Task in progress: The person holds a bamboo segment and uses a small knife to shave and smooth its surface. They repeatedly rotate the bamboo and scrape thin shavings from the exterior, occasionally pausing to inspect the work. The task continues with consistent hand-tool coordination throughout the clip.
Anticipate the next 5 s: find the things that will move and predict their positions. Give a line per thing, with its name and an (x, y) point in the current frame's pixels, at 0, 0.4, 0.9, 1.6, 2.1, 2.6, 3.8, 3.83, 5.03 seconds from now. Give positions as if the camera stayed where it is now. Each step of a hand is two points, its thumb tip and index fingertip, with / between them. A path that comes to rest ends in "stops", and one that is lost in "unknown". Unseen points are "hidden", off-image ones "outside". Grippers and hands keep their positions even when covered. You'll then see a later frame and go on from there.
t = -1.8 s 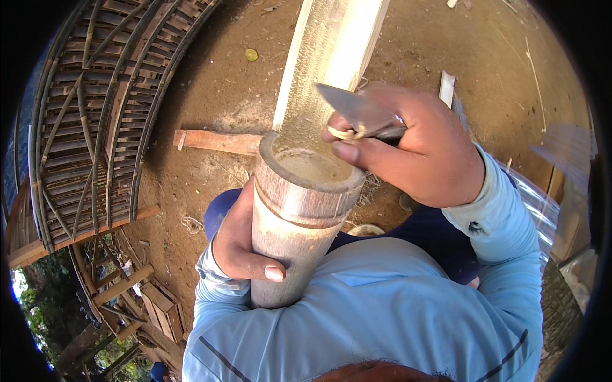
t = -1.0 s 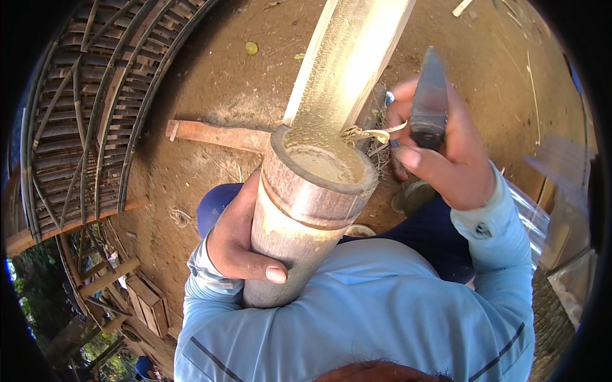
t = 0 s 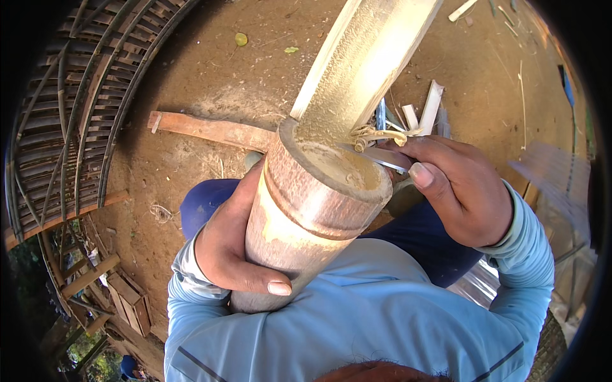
partly split bamboo segment: (332, 160) (331, 161) (323, 161) (310, 162) (309, 163) (308, 163) (290, 154) (288, 157) (289, 161)
small knife: (387, 159) (379, 153) (369, 150) (420, 102) (431, 94) (376, 160) (343, 140) (340, 141) (377, 87)
curled bamboo shaving: (382, 136) (384, 136) (374, 133) (365, 123) (404, 122) hidden hidden hidden hidden
left hand: (288, 295)/(293, 156) (290, 300)/(291, 156) (290, 298)/(277, 157) (273, 288)/(277, 158) unknown
right hand: (417, 171)/(401, 155) (406, 166)/(415, 171) (390, 162)/(398, 168) (371, 174)/(374, 114) (380, 117)/(386, 134) (419, 172)/(396, 158) (372, 158)/(373, 165) (372, 158)/(373, 166) (368, 132)/(354, 129)

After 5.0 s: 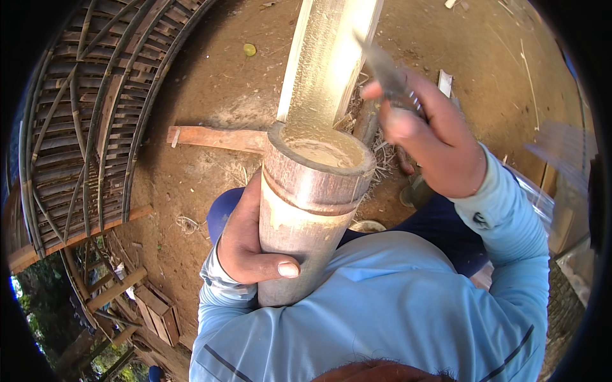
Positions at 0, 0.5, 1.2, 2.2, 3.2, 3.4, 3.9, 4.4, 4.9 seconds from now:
small knife: (390, 78) (366, 139) (335, 129) (414, 81) (383, 105) (406, 85) (382, 136) (372, 135) (382, 83)
left hand: (299, 273)/(288, 159) (307, 275)/(293, 157) (307, 270)/(288, 156) (296, 268)/(286, 154) (300, 267)/(289, 153) (299, 267)/(288, 154) (310, 269)/(291, 155) (316, 268)/(291, 150) (306, 268)/(292, 155)
right hand: (387, 119)/(374, 120) (396, 143)/(400, 155) (369, 139)/(384, 150) (405, 106)/(406, 108) (361, 121)/(365, 117) (400, 113)/(395, 122) (415, 144)/(414, 145) (402, 147)/(414, 147) (367, 133)/(372, 112)

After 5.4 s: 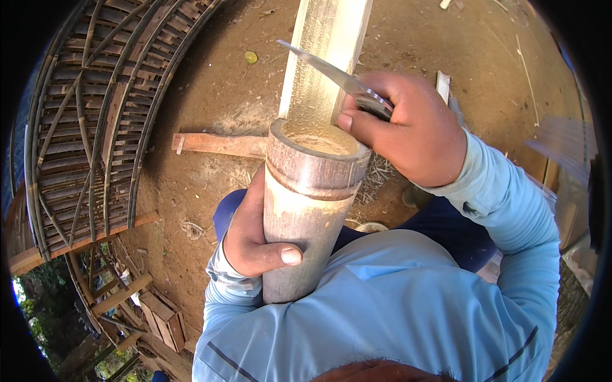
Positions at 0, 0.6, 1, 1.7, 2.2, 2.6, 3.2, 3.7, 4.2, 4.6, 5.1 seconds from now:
small knife: (346, 83) (411, 91) (380, 82) (376, 70) (357, 119) (358, 119) (357, 124) (368, 73) (363, 75) (361, 95) (357, 74)
left hand: (303, 257)/(292, 156) (290, 252)/(294, 158) (277, 250)/(311, 161) (286, 292)/(315, 155) unknown
right hand: (344, 120)/(353, 120) (418, 110)/(406, 95) (395, 96)/(400, 95) (396, 85)/(394, 75) (385, 125)/(386, 118) (389, 121)/(391, 112) (380, 132)/(385, 126) (383, 103)/(388, 96) (381, 95)/(387, 91) (376, 111)/(385, 106) (377, 104)/(382, 98)

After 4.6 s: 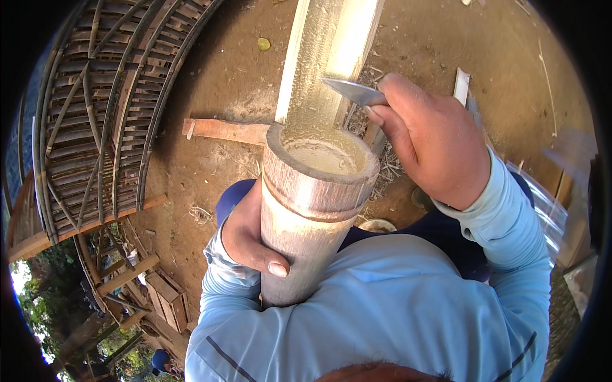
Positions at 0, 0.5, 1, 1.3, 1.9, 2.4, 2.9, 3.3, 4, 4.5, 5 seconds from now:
small knife: (362, 95) (360, 70) (361, 72) (358, 95) (359, 104) (351, 120) (361, 105) (359, 94) (356, 101) (353, 121) (394, 86)
right hand: (379, 113)/(390, 107) (380, 105)/(387, 98) (378, 99)/(392, 94) (379, 102)/(392, 98) (378, 118)/(391, 115) (372, 135)/(381, 126) (378, 123)/(391, 115) (388, 129)/(385, 115) (382, 129)/(385, 117) (378, 139)/(385, 126) (373, 121)/(384, 104)

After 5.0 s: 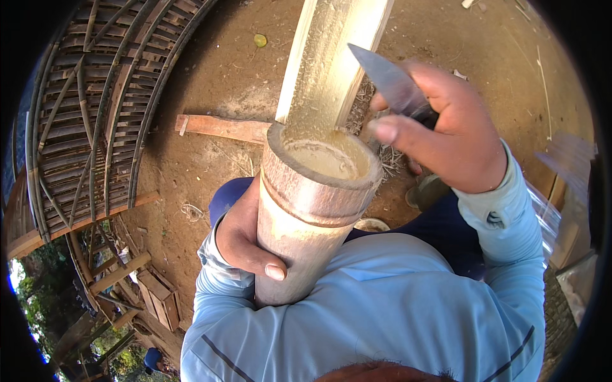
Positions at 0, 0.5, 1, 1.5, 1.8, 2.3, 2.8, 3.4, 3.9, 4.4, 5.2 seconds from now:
partly split bamboo segment: (318, 159) (320, 157) (319, 156) (314, 155) (312, 154) (301, 152) (298, 151) (314, 157) (318, 158) stops
small knife: (397, 88) (356, 83) (359, 83) (432, 78) (429, 82) (425, 80) (427, 82) (376, 59) (382, 83) (375, 87) (384, 68)
left hand: (281, 286)/(306, 156) (295, 278)/(298, 148) (292, 277)/(298, 149) (276, 277)/(306, 155) (262, 279)/(311, 168) (235, 255)/(307, 171) (229, 239)/(303, 145) (257, 245)/(312, 150) (267, 248)/(319, 149) (252, 253)/(325, 172) (265, 250)/(324, 159)
right hand: (376, 122)/(385, 106) (330, 132)/(345, 125) (337, 127)/(337, 113) (419, 99)/(420, 93) (420, 99)/(423, 85) (431, 101)/(420, 88) (433, 96)/(424, 104) (400, 85)/(401, 67) (397, 102)/(409, 103) (390, 109)/(404, 108) (399, 90)/(408, 91)

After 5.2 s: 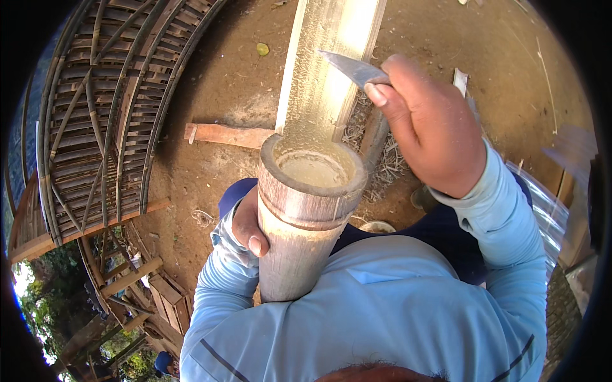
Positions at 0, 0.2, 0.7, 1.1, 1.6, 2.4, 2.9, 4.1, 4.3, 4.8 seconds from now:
small knife: (363, 74) (340, 112) (369, 94) (358, 85) (340, 112) (365, 80) (355, 107) (360, 80) (360, 86) (344, 146)
left hand: (258, 249)/(318, 164) (251, 256)/(321, 170) (249, 254)/(318, 170) (256, 247)/(317, 161) (268, 253)/(315, 161) (252, 248)/(315, 162) (247, 243)/(315, 157) (235, 253)/(330, 166) (233, 248)/(327, 168) (233, 246)/(327, 166)
right hand: (379, 93)/(390, 93) (366, 130)/(374, 125) (378, 113)/(392, 117) (379, 100)/(388, 97) (367, 125)/(375, 120) (382, 98)/(387, 96) (369, 122)/(382, 121) (382, 98)/(394, 100) (378, 104)/(389, 103) (369, 157)/(384, 148)

